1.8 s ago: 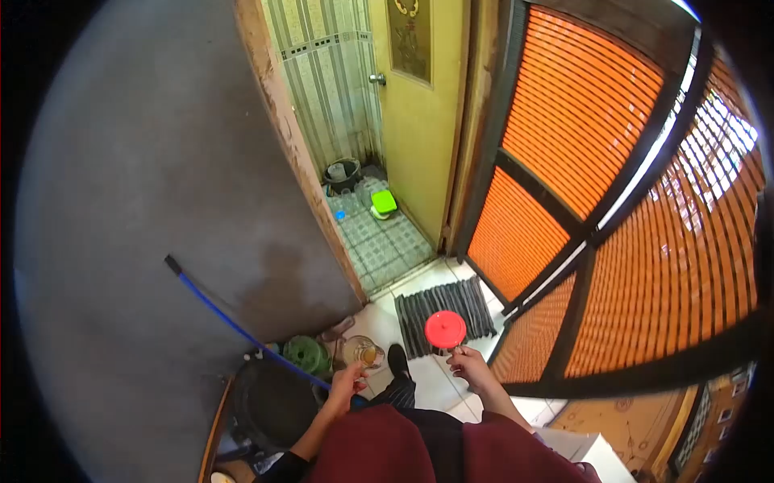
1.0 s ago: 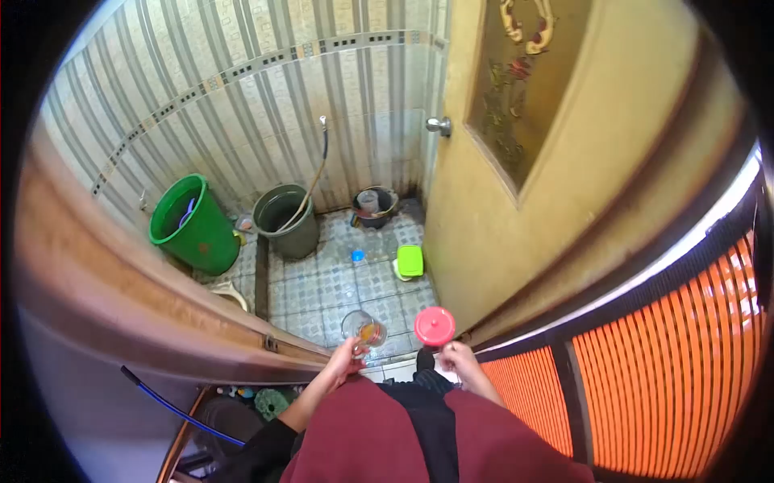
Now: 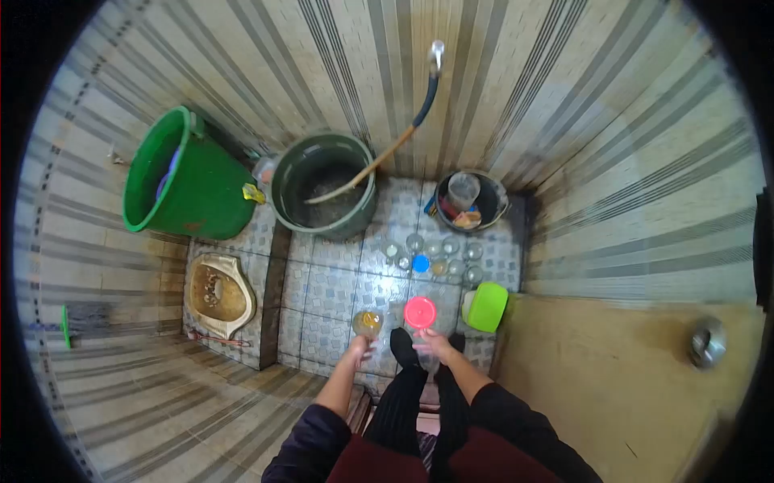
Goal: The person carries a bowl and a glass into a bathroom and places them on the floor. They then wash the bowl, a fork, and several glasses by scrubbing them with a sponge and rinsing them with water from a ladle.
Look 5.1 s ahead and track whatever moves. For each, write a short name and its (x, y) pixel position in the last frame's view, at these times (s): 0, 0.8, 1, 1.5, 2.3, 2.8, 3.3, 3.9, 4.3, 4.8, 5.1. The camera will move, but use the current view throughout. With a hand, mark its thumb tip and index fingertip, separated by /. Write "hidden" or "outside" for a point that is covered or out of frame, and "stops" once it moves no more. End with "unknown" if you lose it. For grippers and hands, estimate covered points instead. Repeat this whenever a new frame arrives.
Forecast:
glass mug with orange residue: (368, 322) (378, 280) (378, 278) (378, 269) hidden hidden hidden hidden hidden hidden hidden
mug with pink-red lid: (420, 313) (396, 289) (397, 288) (399, 279) stops
left hand: (368, 333)/(375, 335) (376, 289)/(379, 293) (375, 286)/(379, 289) (340, 291)/(337, 290) (120, 401)/(122, 378) outside outside outside unknown
right hand: (419, 329)/(413, 333) (395, 298)/(393, 300) (394, 284)/(392, 283) (419, 291)/(430, 286) (173, 304)/(165, 286) outside outside outside outside outside outside

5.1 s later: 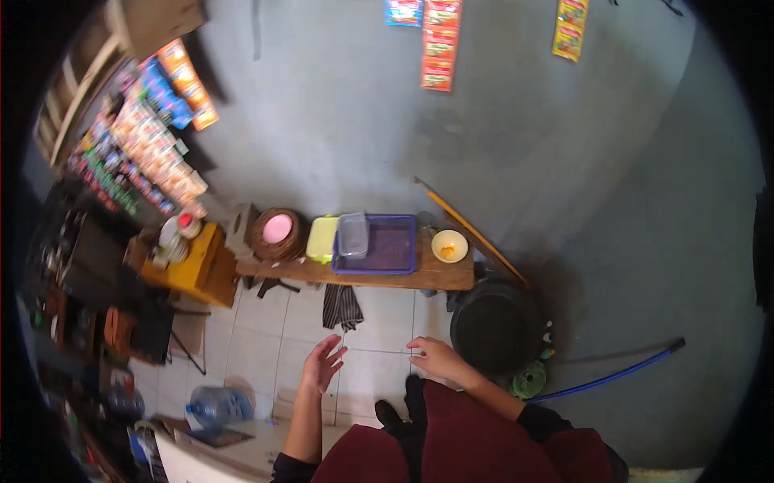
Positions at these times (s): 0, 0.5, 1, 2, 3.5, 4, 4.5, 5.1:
cream bowl with food residue: (450, 246) (450, 246) (446, 257) (480, 376) outside outside outside (599, 457)
clear glass mug: (426, 223) (426, 223) (422, 225) (468, 299) outside outside (635, 462) (607, 439)
left hand: (325, 342)/(335, 337) (417, 250)/(420, 256) (426, 229)/(431, 238) (457, 290)/(452, 290) outside outside (633, 464)/(628, 467) (604, 441)/(600, 443)
right hand: (412, 359)/(411, 346) (447, 266)/(443, 269) (443, 270)/(444, 272) (454, 383)/(459, 378) outside outside outside (592, 461)/(590, 461)

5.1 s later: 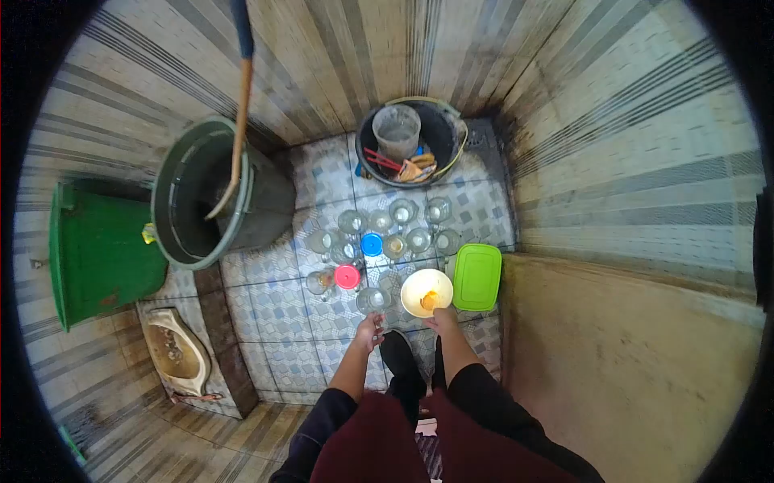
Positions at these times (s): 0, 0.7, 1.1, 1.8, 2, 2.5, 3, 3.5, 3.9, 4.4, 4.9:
cream bowl with food residue: (427, 293) (422, 278) (422, 278) hidden hidden hidden hidden hidden hidden hidden hidden
clear glass mug: (373, 301) (380, 276) (380, 276) hidden hidden hidden hidden hidden hidden hidden hidden
left hand: (375, 310)/(383, 315) (371, 299)/(378, 298) (318, 332)/(317, 327) unknown
right hand: (434, 310)/(435, 302) (445, 283)/(444, 278) (496, 290)/(496, 282) unknown

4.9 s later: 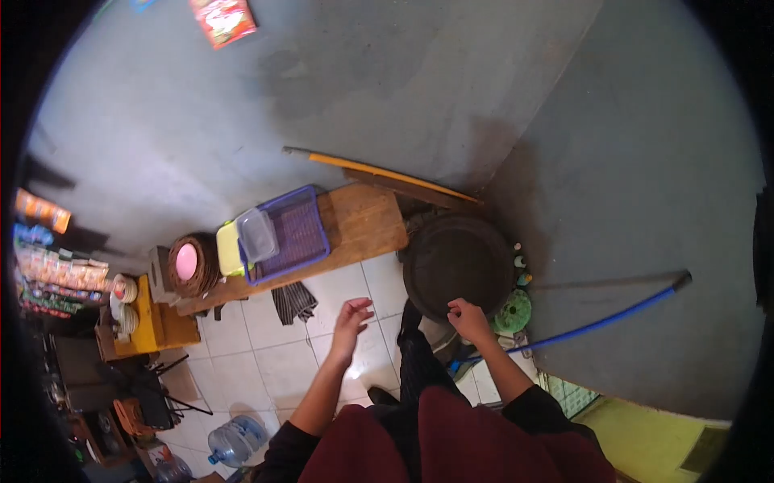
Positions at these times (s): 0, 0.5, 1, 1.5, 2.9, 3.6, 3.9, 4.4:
left hand: (363, 310)/(366, 301) (403, 215)/(402, 210) (419, 230)/(417, 226) (423, 220)/(420, 215) (411, 226)/(415, 209) (420, 218)/(420, 205) (423, 214)/(426, 201) (442, 213)/(449, 202)
right hand: (449, 315)/(452, 305) (420, 229)/(419, 229) (431, 222)/(436, 216) (428, 211)/(431, 207) (408, 209)/(412, 208) (404, 205)/(406, 203) (412, 217)/(414, 214) (463, 213)/(464, 205)

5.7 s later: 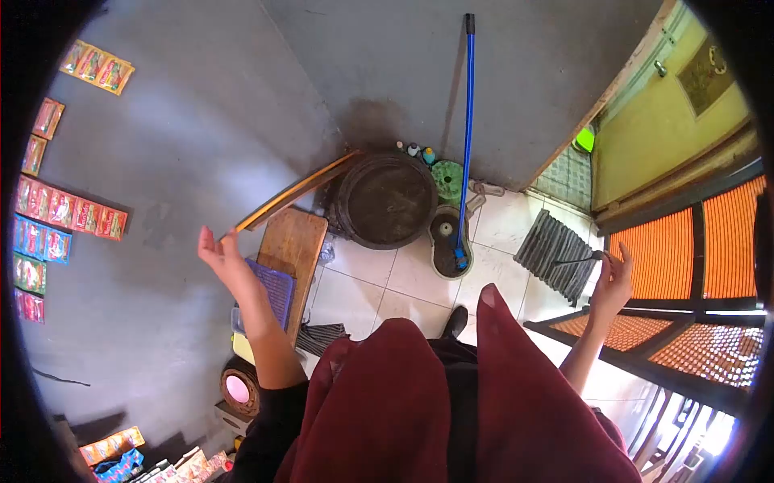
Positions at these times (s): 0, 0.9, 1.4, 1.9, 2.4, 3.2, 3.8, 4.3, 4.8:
metal fork: (578, 260) (600, 270) (619, 213) (647, 143) (634, 113) (575, 126) (566, 135) stops
left hand: (229, 229)/(206, 226) (492, 252)/(482, 233) (596, 221)/(595, 217) (631, 150)/(631, 154) (636, 117)/(636, 121) (553, 108)/(550, 109) (538, 111)/(533, 113) (530, 68)/(524, 70) outside
right hand: (609, 259)/(623, 244) (621, 273)/(631, 259) (645, 200)/(651, 190) (667, 137)/(669, 134) (636, 112)/(633, 114) (576, 131)/(575, 132) (583, 127)/(582, 127) (584, 51)/(584, 52) (516, 35)/(516, 37)

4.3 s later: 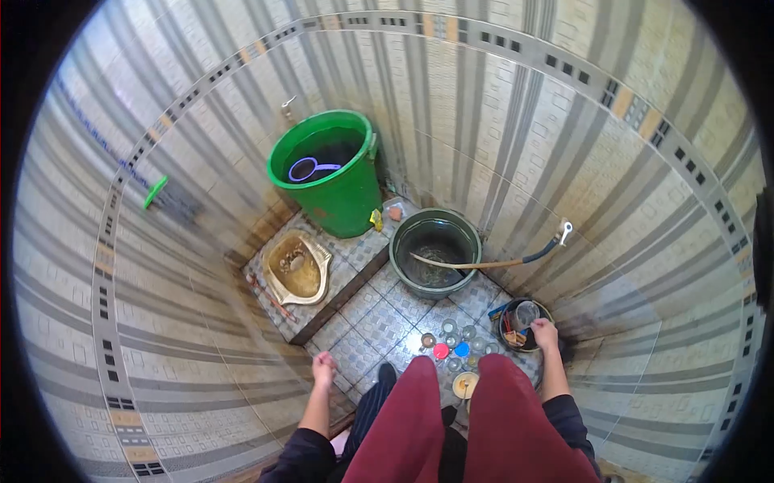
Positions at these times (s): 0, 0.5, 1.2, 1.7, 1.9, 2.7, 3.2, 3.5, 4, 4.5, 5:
purple water ladle: (307, 169) (307, 169) (311, 163) (314, 162) (315, 161) (316, 155) (311, 156) (301, 158) (306, 151) (424, 233) (420, 250)
clear plastic tub with orange sponge: (395, 213) (395, 213) (395, 213) (398, 209) (399, 216) (394, 193) (396, 200) (385, 188) (405, 195) (495, 300) (484, 273)
left hand: (330, 356)/(327, 352) (301, 183)/(303, 181) (326, 158)/(329, 159) (323, 156)/(323, 157) (317, 152)/(319, 153) (317, 162)/(318, 164) (312, 167)/(314, 169) (301, 175)/(303, 174) (293, 196)/(299, 186) (414, 266)/(421, 256) (403, 239)/(402, 242)
right hand: (532, 325)/(536, 322) (410, 257)/(415, 258) (379, 226)/(381, 228) (391, 219)/(395, 215) (392, 229)/(396, 225) (390, 208)/(391, 209) (394, 218)/(395, 216) (385, 210)/(385, 205) (409, 232)/(406, 218) (490, 344)/(491, 326) (479, 299)/(480, 291)

